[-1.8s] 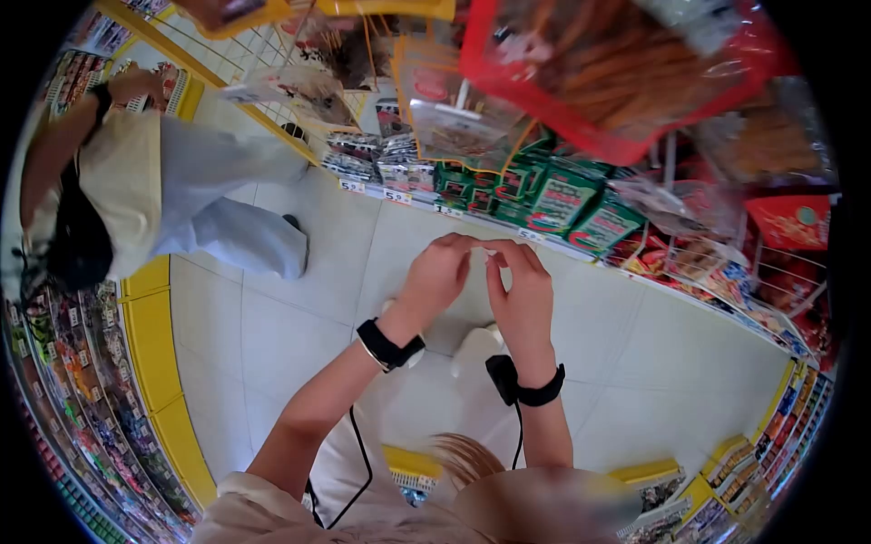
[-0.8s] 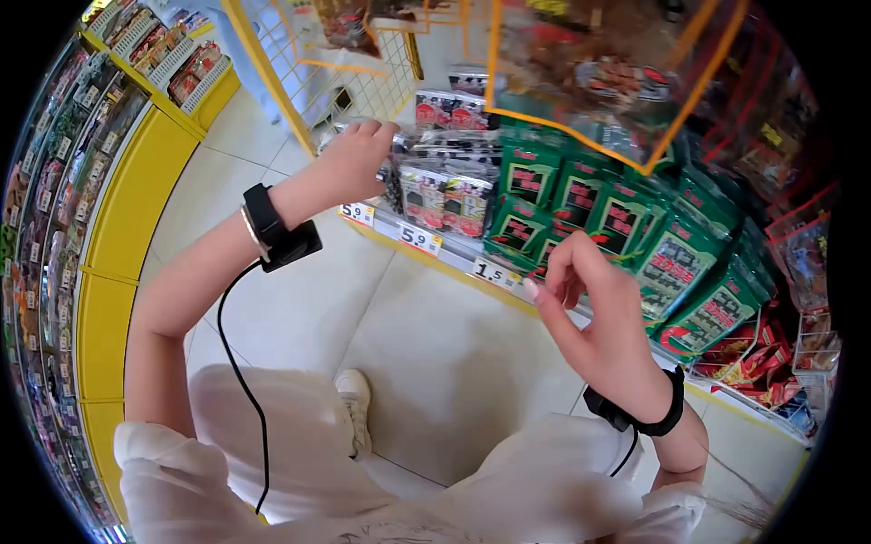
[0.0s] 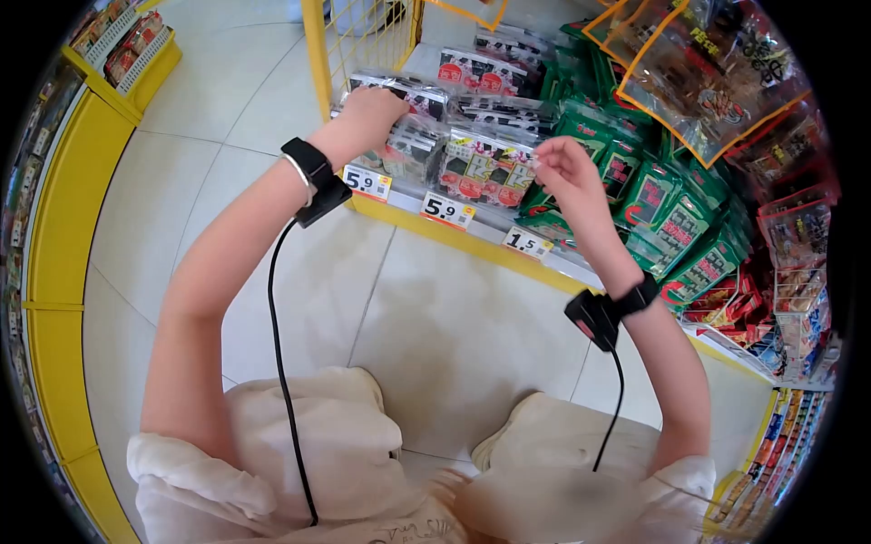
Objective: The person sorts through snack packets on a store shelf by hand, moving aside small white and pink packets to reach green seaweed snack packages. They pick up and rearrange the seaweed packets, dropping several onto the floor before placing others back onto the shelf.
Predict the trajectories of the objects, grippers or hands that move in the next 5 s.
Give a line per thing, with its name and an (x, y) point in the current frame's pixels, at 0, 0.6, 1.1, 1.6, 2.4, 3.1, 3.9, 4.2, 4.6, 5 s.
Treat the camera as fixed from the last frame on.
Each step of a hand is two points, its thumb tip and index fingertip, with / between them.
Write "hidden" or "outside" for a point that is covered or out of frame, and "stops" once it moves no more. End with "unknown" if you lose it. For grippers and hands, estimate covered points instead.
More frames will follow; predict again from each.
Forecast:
white and pink seaweed multipack: (406, 152) (394, 149) (404, 150) (409, 146) (386, 161) stops
white and pink seaweed multipack: (487, 169) (473, 170) (473, 170) (473, 167) (469, 180) stops
white and pink seaweed multipack: (501, 114) (501, 114) (501, 114) (501, 114) (491, 123) (484, 120) (478, 141) stops
white and pink seaweed multipack: (480, 72) (480, 72) (480, 72) (480, 72) (480, 72) (480, 72) (486, 84) (481, 89) (488, 82) (438, 36)
left hand: (385, 150)/(396, 114) (372, 163)/(411, 92) (403, 137)/(417, 106) (408, 151)/(424, 112) (456, 100)/(449, 57) (481, 94)/(450, 94) (464, 63)/(468, 37) (458, 75)/(461, 39) (459, 83)/(474, 51) (419, 34)/outside
right hand: (532, 166)/(537, 150) (491, 171)/(500, 129) (480, 167)/(490, 141) (471, 175)/(482, 134) (433, 157)/(434, 133) (492, 115)/(508, 85) (476, 145)/(494, 126) stops

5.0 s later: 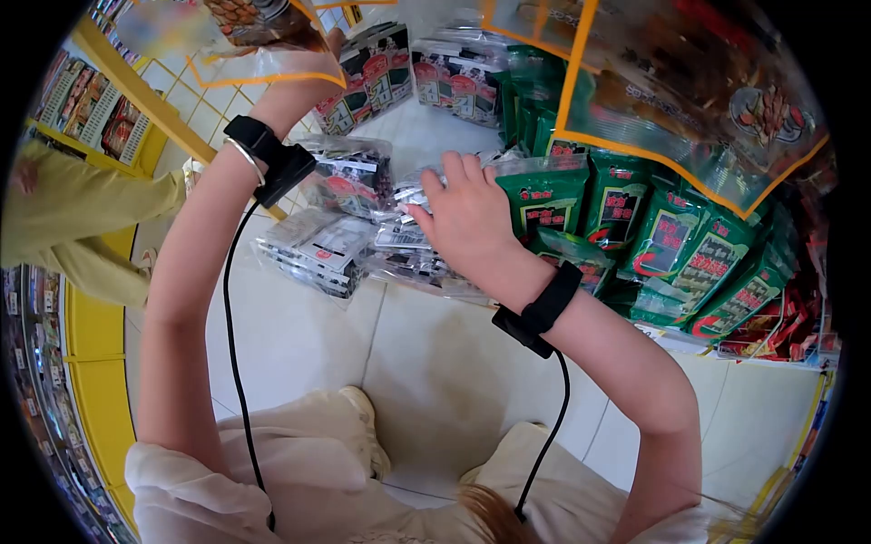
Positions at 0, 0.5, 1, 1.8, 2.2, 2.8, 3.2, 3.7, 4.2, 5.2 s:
white and pink seaweed multipack: (365, 75) (371, 67) (379, 63) (393, 65) (392, 47) stops
white and pink seaweed multipack: (459, 82) (459, 82) (459, 82) (459, 82) (446, 89) (396, 84) (391, 86) (399, 97) (400, 91) (383, 92)
left hand: (346, 78)/(333, 37) (362, 53)/(344, 30) (366, 58)/(371, 27) (392, 56)/(392, 25) (452, 76)/(472, 21) (380, 82)/(412, 42) (376, 73)/(395, 38) (388, 74)/(407, 44) (381, 86)/(407, 44) (339, 157)/(364, 123)

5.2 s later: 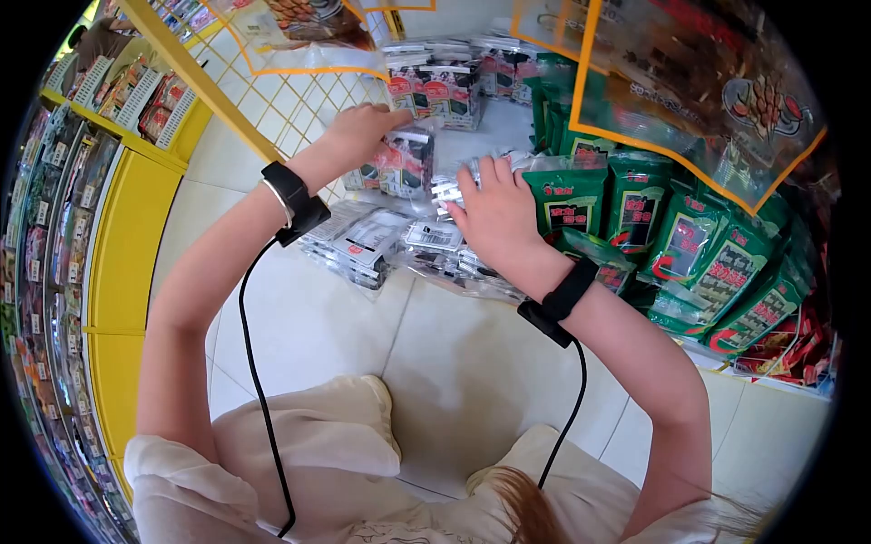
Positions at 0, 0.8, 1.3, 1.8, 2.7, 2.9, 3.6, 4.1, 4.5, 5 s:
white and pink seaweed multipack: (351, 242) (351, 242) (351, 242) (351, 242) (351, 242) (351, 242) (351, 242) (389, 207) (378, 175) (385, 164)
white and pink seaweed multipack: (449, 256) (449, 256) (449, 256) (449, 256) (449, 256) (449, 256) (449, 256) (447, 213) (468, 218) (467, 210)
white and pink seaweed multipack: (392, 160) (398, 129) (395, 127) (389, 150) (430, 119) (430, 114) (390, 123) stops
white and pink seaweed multipack: (476, 184) (471, 171) (482, 174) (468, 181) (482, 188) (484, 185) (481, 180) (451, 151) stops
left hand: (380, 151)/(405, 120) (384, 101)/(407, 74) (388, 93)/(409, 74) (389, 147)/(413, 106) (433, 112)/(444, 75) (438, 115)/(464, 71) (337, 297)/(389, 227) (368, 216)/(395, 174) (374, 154)/(396, 121) (381, 147)/(393, 113)
right hand: (449, 205)/(468, 175) (492, 174)/(484, 168) (511, 175)/(510, 181) (496, 186)/(469, 157) (505, 176)/(484, 171) (504, 177)/(484, 171) (500, 184)/(477, 158) (464, 217)/(402, 185) (494, 223)/(479, 171) (493, 218)/(481, 173)

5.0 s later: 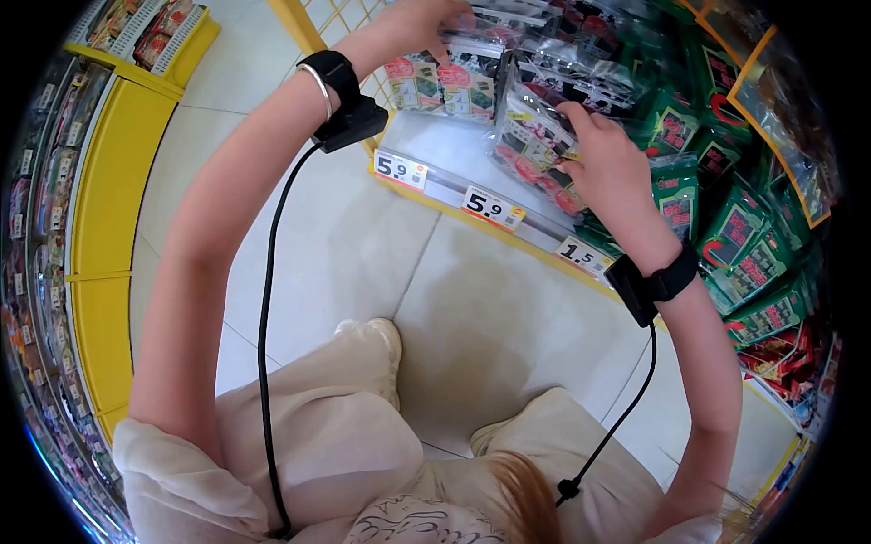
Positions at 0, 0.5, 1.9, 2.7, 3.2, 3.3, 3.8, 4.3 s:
left hand: (441, 63)/(459, 30) (436, 48)/(455, 2) (454, 68)/(474, 28) (444, 32)/(469, 6) (459, 35)/(468, 23) (459, 42)/(467, 39) (464, 68)/(476, 30) (447, 67)/(457, 39)
right hand: (569, 161)/(567, 111) (569, 160)/(565, 112) (566, 162)/(561, 109) (577, 148)/(561, 99) (580, 144)/(563, 88) (579, 145)/(564, 91) (574, 150)/(559, 96) (570, 163)/(562, 107)

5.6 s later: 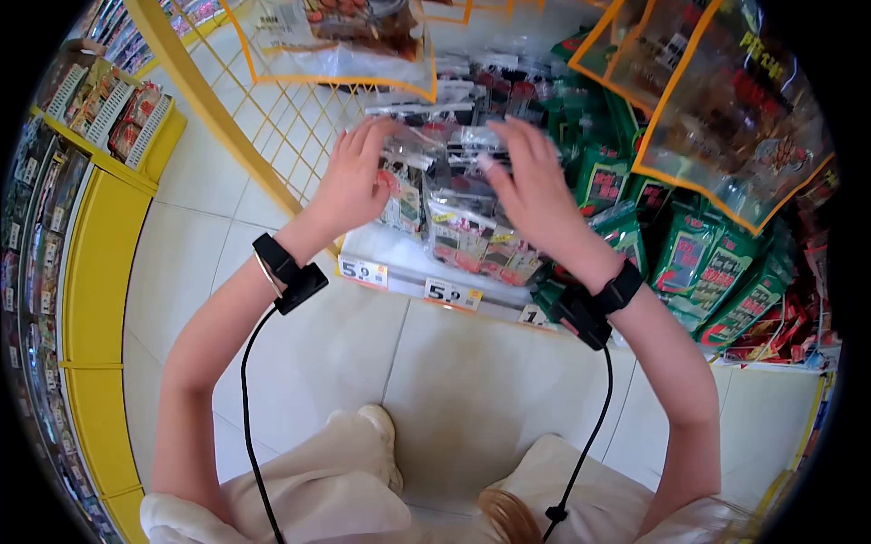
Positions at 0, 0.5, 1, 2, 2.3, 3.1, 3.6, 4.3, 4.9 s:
white and pink seaweed multipack: (399, 190) (403, 213) (405, 224) (415, 203) stops
white and pink seaweed multipack: (415, 120) (415, 120) (415, 120) (415, 120) (438, 118) (526, 138) (503, 137) (494, 129) (494, 129)
white and pink seaweed multipack: (479, 156) (489, 164) (490, 174) (491, 161) (491, 174) (499, 182) (488, 174) (479, 172) (491, 169)
white and pink seaweed multipack: (438, 92) (438, 92) (438, 92) (438, 92) (438, 92) (438, 92) (438, 92) (440, 98) (495, 97)
left hand: (378, 171)/(395, 122) (373, 177)/(405, 126) (386, 184)/(406, 132) (400, 106)/(409, 83) (424, 122)/(425, 87) (502, 142)/(508, 106) (492, 143)/(500, 121) (432, 82)/(429, 52) (460, 111)/(478, 74)
right hand: (488, 163)/(499, 122) (529, 178)/(526, 145) (525, 195)/(521, 159) (523, 180)/(515, 143) (499, 193)/(503, 138) (491, 246)/(485, 165) (487, 240)/(496, 127) (480, 237)/(492, 124) (481, 238)/(485, 131)

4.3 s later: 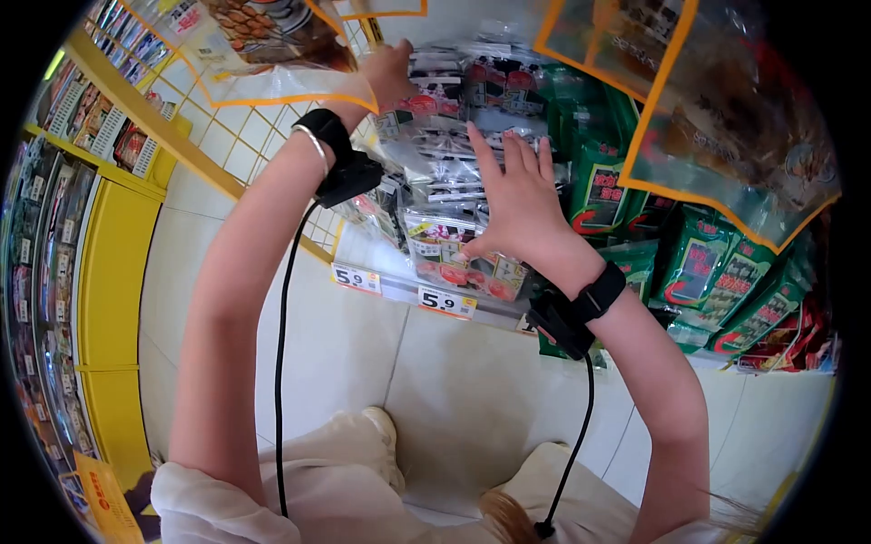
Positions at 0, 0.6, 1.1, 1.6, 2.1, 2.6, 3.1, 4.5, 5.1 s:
white and pink seaweed multipack: (374, 211) (374, 211) (374, 211) (374, 211) (374, 211) (374, 211) (374, 211) (366, 195) (372, 230)
white and pink seaweed multipack: (463, 254) (463, 254) (463, 254) (463, 254) (463, 254) (470, 258) (478, 216) (478, 203) (484, 199)
white and pink seaweed multipack: (456, 180) (469, 173) (468, 173) (460, 181) (477, 178) stops
white and pink seaweed multipack: (425, 95) (482, 90) (491, 88) (476, 91) (498, 96) (502, 99) (505, 95) (473, 100) (473, 100)
small green seaweed packet: hidden hidden hidden hidden (568, 258) (549, 258) (552, 275) (460, 409) (460, 409)
small green seaweed packet: hidden hidden hidden hidden hidden (564, 325) (522, 354) (502, 375) (502, 375)
small green seaweed packet: hidden hidden hidden (613, 289) (613, 289) (613, 289) (600, 303) (559, 409) (559, 409)
left hand: (416, 79)/(412, 47) (447, 108)/(465, 67) (491, 98)/(492, 49) (457, 107)/(434, 58) (487, 103)/(498, 64) (487, 104)/(496, 66) (505, 98)/(502, 67) (375, 189)/(392, 103) (352, 220)/(375, 172)
right hand: (468, 245)/(474, 122) (469, 246)/(467, 131) (469, 245)/(467, 132) (468, 246)/(463, 135) (468, 233)/(443, 155) (463, 316)/(449, 304) (444, 262)/(441, 232) (471, 226)/(459, 205) (473, 225)/(458, 206)

